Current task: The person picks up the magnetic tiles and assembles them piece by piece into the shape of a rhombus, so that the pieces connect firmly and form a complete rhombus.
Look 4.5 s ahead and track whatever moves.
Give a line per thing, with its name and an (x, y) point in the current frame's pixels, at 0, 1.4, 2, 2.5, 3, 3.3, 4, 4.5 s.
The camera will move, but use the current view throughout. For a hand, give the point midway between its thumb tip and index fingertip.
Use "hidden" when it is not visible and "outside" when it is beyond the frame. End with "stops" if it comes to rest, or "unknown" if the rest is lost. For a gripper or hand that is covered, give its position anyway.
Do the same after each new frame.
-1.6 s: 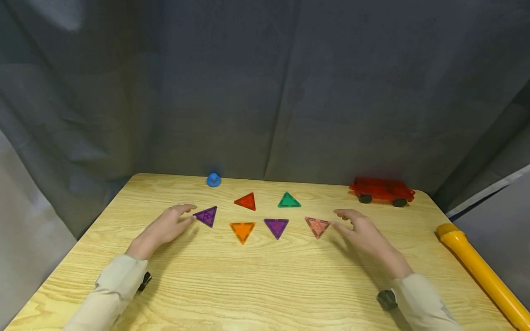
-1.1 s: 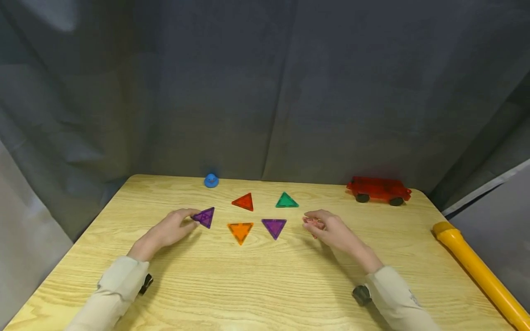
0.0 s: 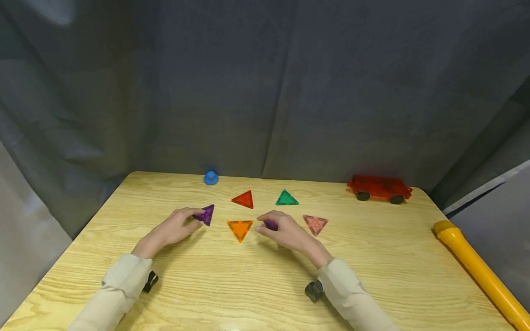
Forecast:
purple triangular magnetic tile: (205, 215) (206, 215) (207, 220) (209, 226) stops
orange triangular magnetic tile: (240, 228) (239, 229) (242, 235) (244, 241) stops
left hand: (212, 215) (217, 218) (218, 224) (220, 229) (221, 226) (220, 222) (219, 227) (220, 228)
right hand: (265, 222) (254, 236) (258, 240) (260, 246) (258, 245) (252, 242) stops

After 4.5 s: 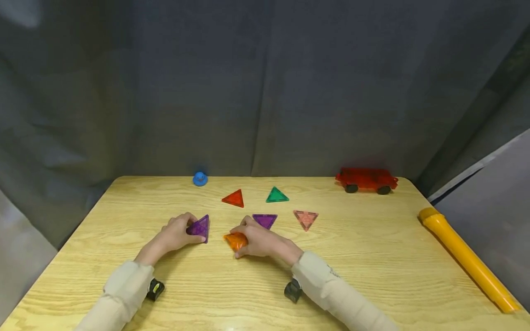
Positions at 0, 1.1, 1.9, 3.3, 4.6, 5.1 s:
purple triangular magnetic tile: (200, 228) (211, 241) (217, 245) (215, 246) stops
left hand: (211, 229) (223, 239) (229, 244) (229, 242) (225, 242) (224, 243)
right hand: (240, 242) (246, 243) (243, 244) (243, 244) (243, 230) (247, 211)

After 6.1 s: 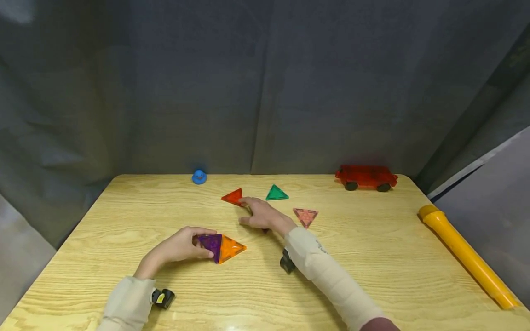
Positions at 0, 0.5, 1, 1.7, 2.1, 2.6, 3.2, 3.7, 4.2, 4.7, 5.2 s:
red triangular magnetic tile: (234, 198) (235, 204) (235, 213) (235, 219) (236, 221) (236, 220) (237, 221) (236, 222) (236, 224) (238, 227) (237, 231)
right hand: (247, 208) (247, 215) (247, 225) (249, 232) (250, 223) (247, 215) (247, 217) (247, 218) (249, 219) (249, 219) (249, 225)

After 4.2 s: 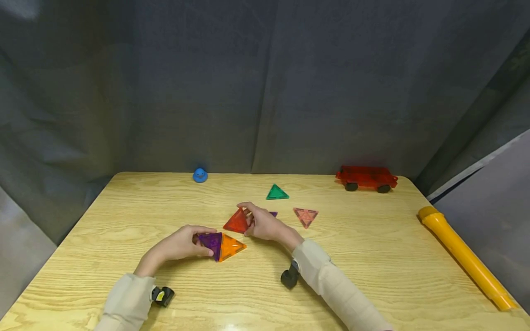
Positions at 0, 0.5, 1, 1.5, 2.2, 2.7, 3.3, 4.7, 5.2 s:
red triangular magnetic tile: (237, 222) (238, 226) (238, 229) (237, 229) (235, 229) (233, 232) stops
left hand: (225, 239) (225, 239) (225, 240) (226, 239) (228, 238) (231, 237) (234, 235) stops
right hand: (250, 218) (250, 218) (250, 224) (248, 224) (245, 223) (242, 228) stops

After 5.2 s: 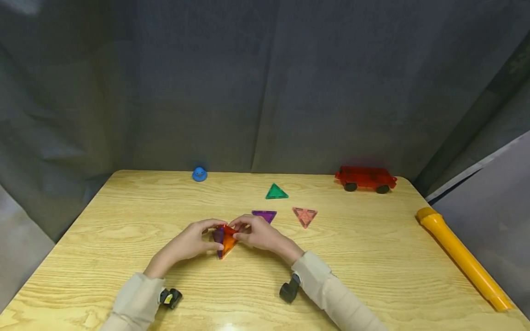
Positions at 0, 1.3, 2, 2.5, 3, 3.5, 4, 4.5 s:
purple triangular magnetic tile: (219, 239) (211, 229) (208, 227) stops
orange triangular magnetic tile: (229, 244) (221, 232) stops
red triangular magnetic tile: (230, 232) (221, 224) (218, 221) stops
purple triangular magnetic tile: (265, 216) (265, 216) (264, 218) (263, 224) (262, 233) (262, 241) stops
left hand: (235, 233) (225, 224) (222, 221) stops
right hand: (241, 230) (269, 223) (274, 225) (274, 230) (275, 240) (276, 249) (276, 250) (282, 246)

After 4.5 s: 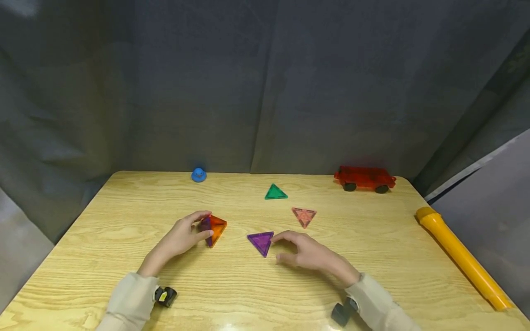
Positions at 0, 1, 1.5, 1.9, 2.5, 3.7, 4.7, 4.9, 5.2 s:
pink triangular magnetic tile: (304, 216) (304, 216) (304, 216) (303, 216) (301, 225) (302, 226) (301, 229) (298, 231) (297, 235)
left hand: (221, 219) (259, 221) (268, 234) (267, 241) (267, 243) (275, 240) stops
right hand: (281, 246) (311, 225) (310, 227) (311, 227) (311, 236) (309, 224) (311, 226) (310, 227) (307, 229)

